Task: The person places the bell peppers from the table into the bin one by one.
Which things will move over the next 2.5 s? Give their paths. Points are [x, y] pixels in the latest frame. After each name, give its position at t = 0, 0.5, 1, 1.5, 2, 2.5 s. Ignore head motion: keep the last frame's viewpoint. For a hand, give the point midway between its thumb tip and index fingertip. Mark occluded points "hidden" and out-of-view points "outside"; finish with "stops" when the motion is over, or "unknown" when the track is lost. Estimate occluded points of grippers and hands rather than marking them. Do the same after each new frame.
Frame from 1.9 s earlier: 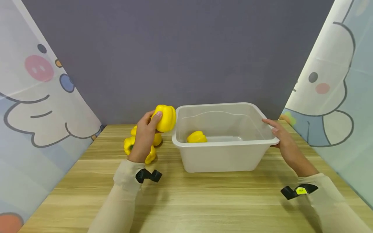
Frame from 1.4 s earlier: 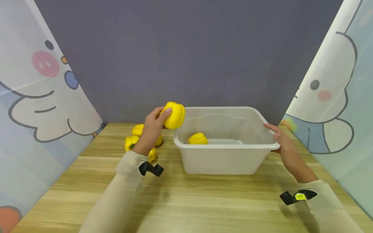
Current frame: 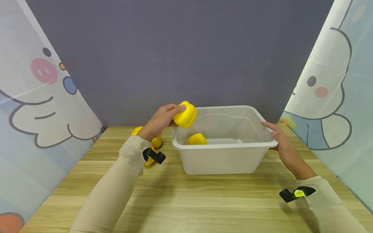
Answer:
yellow bell pepper: [185, 115] [185, 114] [191, 117] [196, 116] [200, 117] [206, 120]
left hand: [184, 108] [184, 108] [192, 112] [198, 111] [203, 111] [212, 115]

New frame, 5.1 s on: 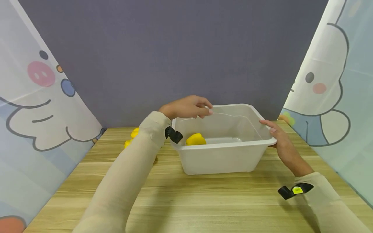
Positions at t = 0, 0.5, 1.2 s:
left hand: [213, 111] [205, 110] [191, 115]

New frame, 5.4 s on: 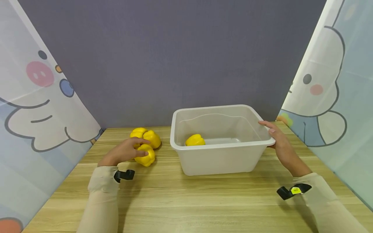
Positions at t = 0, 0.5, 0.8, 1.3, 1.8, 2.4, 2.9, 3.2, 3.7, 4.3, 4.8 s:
yellow bell pepper: [145, 155] [146, 156] [146, 156] [152, 155] [155, 155] [157, 155] stops
left hand: [146, 150] [146, 153] [145, 154] [151, 155] [155, 156] [156, 156] [158, 153] stops

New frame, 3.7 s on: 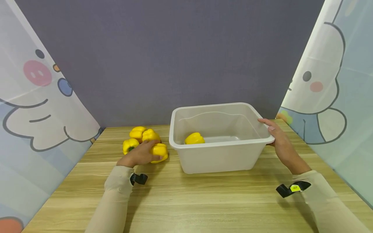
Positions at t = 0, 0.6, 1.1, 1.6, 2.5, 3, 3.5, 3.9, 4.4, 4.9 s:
yellow bell pepper: [159, 153] [160, 153] [159, 154] [160, 152] [160, 149] [160, 144] [159, 141] [159, 138] [158, 136] [158, 132]
left hand: [158, 151] [159, 153] [159, 153] [159, 151] [161, 146] [162, 141] [160, 137] [158, 135] [157, 132] [155, 129]

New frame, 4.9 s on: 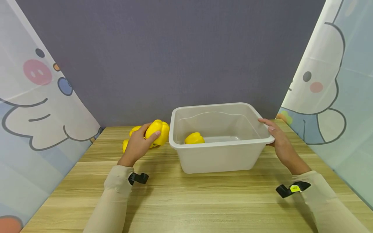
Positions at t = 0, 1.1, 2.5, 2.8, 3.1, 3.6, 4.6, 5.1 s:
yellow bell pepper: [157, 132] [155, 125] [157, 122] [158, 121] [164, 117] [166, 112] [174, 113] [175, 111]
left hand: [155, 129] [152, 123] [153, 119] [155, 119] [161, 115] [164, 110] [173, 111] [174, 110]

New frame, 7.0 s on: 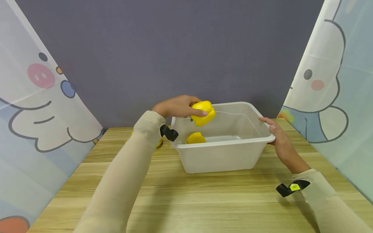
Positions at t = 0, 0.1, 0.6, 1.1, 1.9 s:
yellow bell pepper: [203, 113] [204, 114] [207, 114] [213, 118] [217, 118]
left hand: [205, 111] [206, 111] [211, 114] [217, 116] [222, 116]

